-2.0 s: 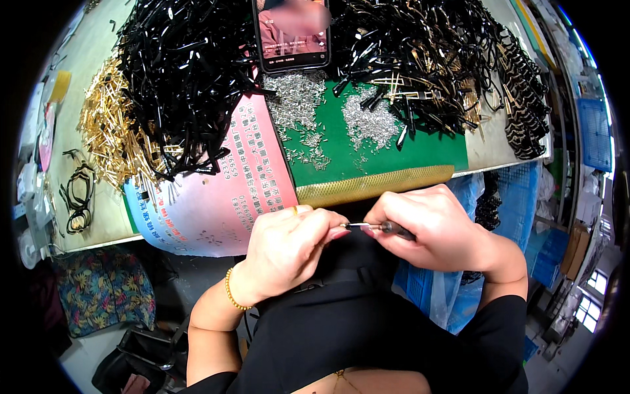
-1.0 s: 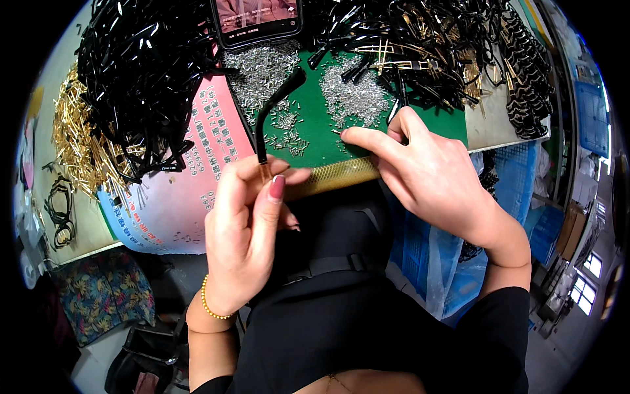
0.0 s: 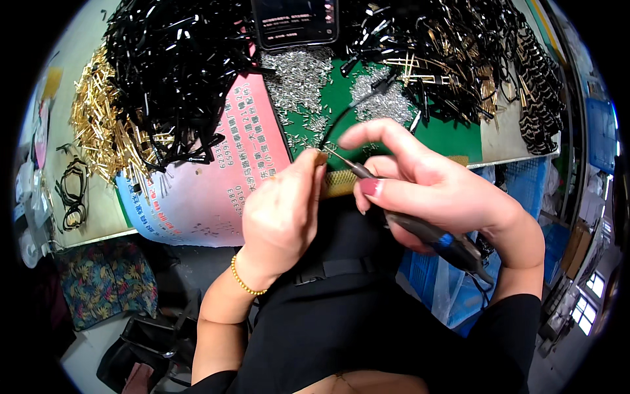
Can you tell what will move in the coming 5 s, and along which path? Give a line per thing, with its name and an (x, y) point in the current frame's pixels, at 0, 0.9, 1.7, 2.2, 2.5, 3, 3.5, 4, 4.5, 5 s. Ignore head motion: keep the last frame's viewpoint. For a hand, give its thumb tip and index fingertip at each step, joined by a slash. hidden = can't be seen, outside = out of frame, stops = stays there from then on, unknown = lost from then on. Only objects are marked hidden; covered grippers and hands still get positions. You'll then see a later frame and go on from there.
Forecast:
black electric screwdriver: (423, 231) (309, 54) (435, 170) (430, 182) (424, 194) (420, 206) (415, 220) (410, 234) (502, 148) (541, 96)
black and gold temple arm: (337, 120) (114, 159) (224, 240) (246, 250) (327, 251) (316, 195) (289, 186) (314, 171) (274, 203) (166, 187)
black and gold temple arm: hidden hidden (389, 175) (383, 185) (374, 192) (319, 140) (312, 132) (318, 113) (231, 121) (147, 139)
left hand: (319, 173)/(317, 150) (127, 170)/(119, 158) (282, 195)/(268, 187) (318, 208)/(301, 199) (341, 217)/(349, 202) (313, 183)/(326, 175) (314, 179)/(330, 175) (312, 176)/(315, 152) (263, 169)/(266, 148) (180, 163)/(194, 142)
right hand: (372, 185)/(348, 150) (306, 64)/(278, 43) (389, 176)/(407, 165) (387, 183)/(406, 171) (393, 204)/(399, 170) (412, 179)/(382, 156) (402, 181)/(370, 155) (366, 194)/(335, 148) (394, 174)/(391, 117) (527, 14)/(527, 15)

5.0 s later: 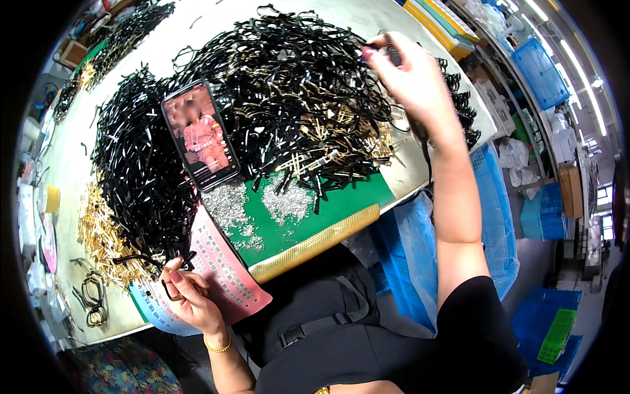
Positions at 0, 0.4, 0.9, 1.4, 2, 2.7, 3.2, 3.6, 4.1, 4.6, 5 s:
black electric screwdriver: (413, 113) (408, 152) (300, 243) (314, 236) (299, 247) (281, 252) (274, 245) (272, 245) (276, 227) (316, 231) (310, 231)
black and gold temple arm: (167, 290) (159, 309) (220, 279) (267, 271) (214, 241) (233, 233) (221, 228) (222, 231) (188, 194) (154, 305) (250, 357)
black and gold temple arm: (148, 259) (136, 272) (181, 250) (246, 240) (190, 240) (210, 236) (197, 223) (199, 221) (162, 202) (161, 209) (161, 209)
black eyeglass frame front: hidden (360, 57) (236, 270) (238, 257) (256, 298) (260, 302) (258, 300) (259, 301) (226, 264) stops
left hand: (173, 272)/(179, 258) (166, 283)/(158, 261) (206, 270)/(204, 252) (238, 261)/(242, 251) (217, 254)/(217, 244) (225, 260)/(225, 244) (223, 253)/(222, 246) (225, 253)/(224, 244) (189, 225)/(181, 203) (167, 300)/(162, 284) (246, 323)/(235, 325)
right hand: (365, 53)/(373, 49) (388, 91)/(368, 82) (301, 258)/(288, 240) (312, 251)/(280, 239) (302, 262)/(256, 253) (289, 264)/(250, 260) (283, 257)/(238, 252) (275, 254)/(238, 246) (282, 235)/(260, 223) (317, 244)/(281, 234) (308, 243)/(273, 235)

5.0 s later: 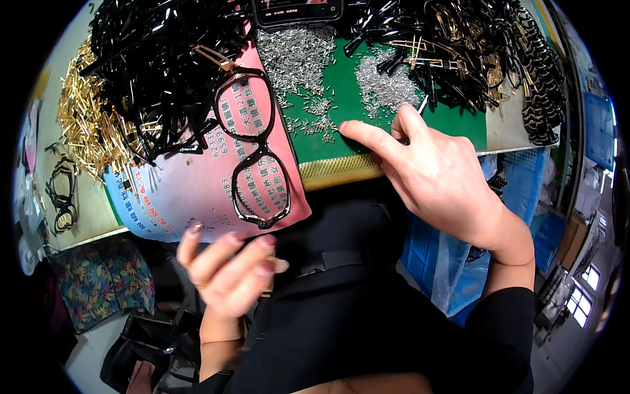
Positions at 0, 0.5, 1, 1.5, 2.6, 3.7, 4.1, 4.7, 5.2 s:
black electric screwdriver: (404, 142) (326, 171) (326, 173) (322, 175) (486, 108) (484, 127) (490, 125) (438, 185) (435, 195)
black and gold temple arm: (264, 300) (220, 260) (227, 269) (234, 278) hidden hidden hidden hidden hidden
black and gold temple arm: (177, 44) (144, 27) (140, 25) (141, 24) hidden hidden hidden hidden hidden
black eyeglass frame front: (256, 146) (249, 110) (250, 114) (249, 115) (61, 203) hidden hidden hidden hidden
black and gold temple arm: hidden hidden hidden hidden hidden hidden hidden (372, 184) (384, 196)
left hand: (264, 245)/(253, 251) (274, 208)/(255, 207) (266, 209)/(265, 204) (264, 208)/(257, 205) (72, 166)/(54, 177) (405, 44)/(387, 39) outside (349, 191)/(366, 167) (335, 218)/(378, 179)
right hand: (389, 156)/(350, 127) (359, 189)/(292, 172) (356, 190)/(292, 177) (344, 190)/(291, 181) (473, 102)/(477, 87) (461, 119)/(463, 117) (462, 116)/(463, 108) (393, 198)/(404, 185) (392, 209)/(410, 194)

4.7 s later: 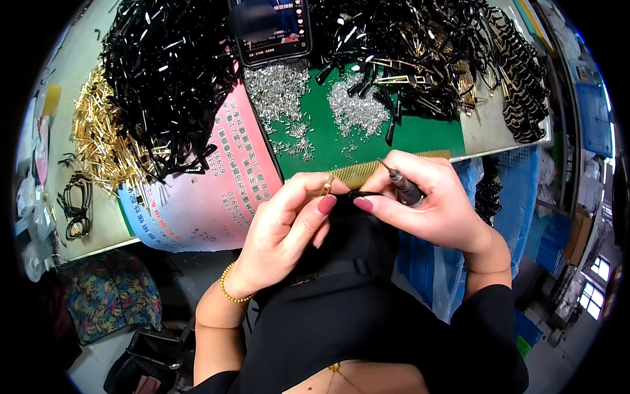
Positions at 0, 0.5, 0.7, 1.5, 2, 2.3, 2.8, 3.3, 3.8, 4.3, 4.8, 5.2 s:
black electric screwdriver: (407, 190) (404, 199) (403, 208) (393, 151) hidden hidden hidden (405, 210) (403, 209) (401, 209) (399, 209) (363, 188)
black and gold temple arm: (346, 194) (358, 204) (360, 210) (284, 193) (303, 124) (311, 127) (309, 130) (326, 132) (316, 113) (293, 127) (315, 125) (333, 147)
left hand: (327, 201)/(342, 180) (318, 226)/(351, 189) (317, 229)/(343, 208) (282, 200)/(291, 193) (312, 175)/(317, 154) (322, 179)/(328, 160) (306, 175)/(314, 162) (313, 177)/(316, 158) (319, 157)/(324, 137) (296, 173)/(303, 158) (308, 176)/(310, 155) (298, 186)/(295, 159)
right hand: (365, 204)/(376, 193) (365, 214)/(381, 200) (371, 222)/(384, 208) (362, 179)/(356, 127) (392, 171)/(367, 145) (390, 169)/(360, 143) (386, 170)/(354, 141) (368, 187)/(338, 151) (384, 165)/(356, 143) (384, 167)/(351, 142) (352, 185)/(324, 153) (353, 200)/(338, 152)

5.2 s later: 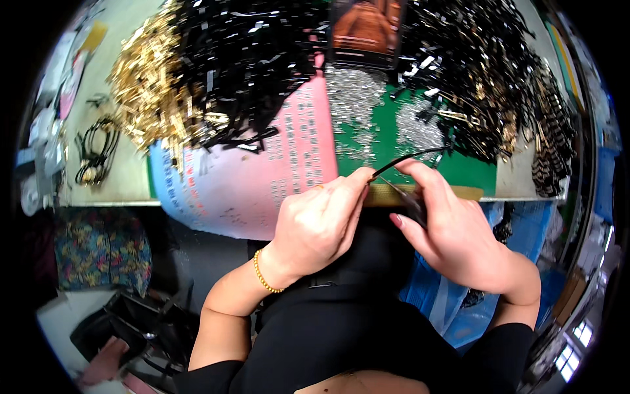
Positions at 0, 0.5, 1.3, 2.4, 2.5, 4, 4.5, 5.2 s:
black electric screwdriver: (413, 207) (273, 128) (448, 186) (444, 208) (444, 205) (442, 254) (445, 244) (435, 240)
black and gold temple arm: (394, 163) (139, 217) (116, 177) (344, 243) (332, 239) (360, 233) (355, 219) (368, 230)
black and gold temple arm: hidden hidden hidden (411, 202) (403, 198) (370, 144) (378, 147) (381, 152)
left hand: (350, 191)/(357, 165) (162, 172)/(157, 161) (132, 139)/(133, 117) (366, 217)/(377, 204) (358, 215)/(370, 201) (347, 187)/(354, 161) (356, 180)/(364, 160) (351, 183)/(361, 161)
right hand: (400, 215)/(400, 169) (278, 141)/(297, 124) (407, 199)/(415, 190) (418, 218)/(427, 184) (421, 214)/(432, 175) (398, 209)/(381, 177) (405, 207)/(389, 175) (396, 214)/(386, 179)

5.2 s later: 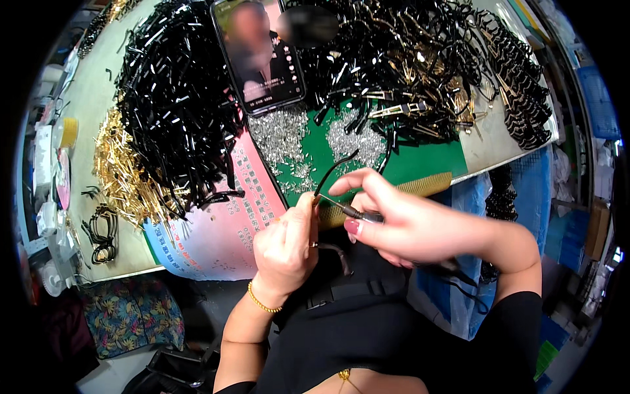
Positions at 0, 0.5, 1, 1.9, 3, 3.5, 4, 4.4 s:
black electric screwdriver: (404, 242) (458, 150) (459, 37) (431, 184) (383, 188) (371, 190) (375, 186) (366, 188)
black and gold temple arm: (335, 249) (182, 220) (181, 225) (173, 288) (199, 254) (197, 192) (209, 195) (210, 193)
black and gold temple arm: (327, 174) (218, 178) (224, 181) (137, 222) (167, 208) (187, 168) (200, 172) (204, 169)
black eyeglass frame front: hidden hidden hidden (348, 62) (266, 222) (279, 242) (277, 257) (277, 256)
left hand: (309, 211)/(308, 189) (195, 171)/(202, 155) (200, 178)/(210, 161) (179, 226)/(187, 197) (202, 204)/(208, 187) (224, 184)/(229, 171) (240, 191)/(243, 178) (239, 190)/(240, 175)
right hand: (351, 230)/(341, 197) (443, 144)/(440, 130) (455, 46)/(459, 36) (374, 114)/(376, 101) (378, 205)/(341, 185) (374, 203)/(320, 182) (375, 206)/(332, 183) (366, 200)/(316, 181)

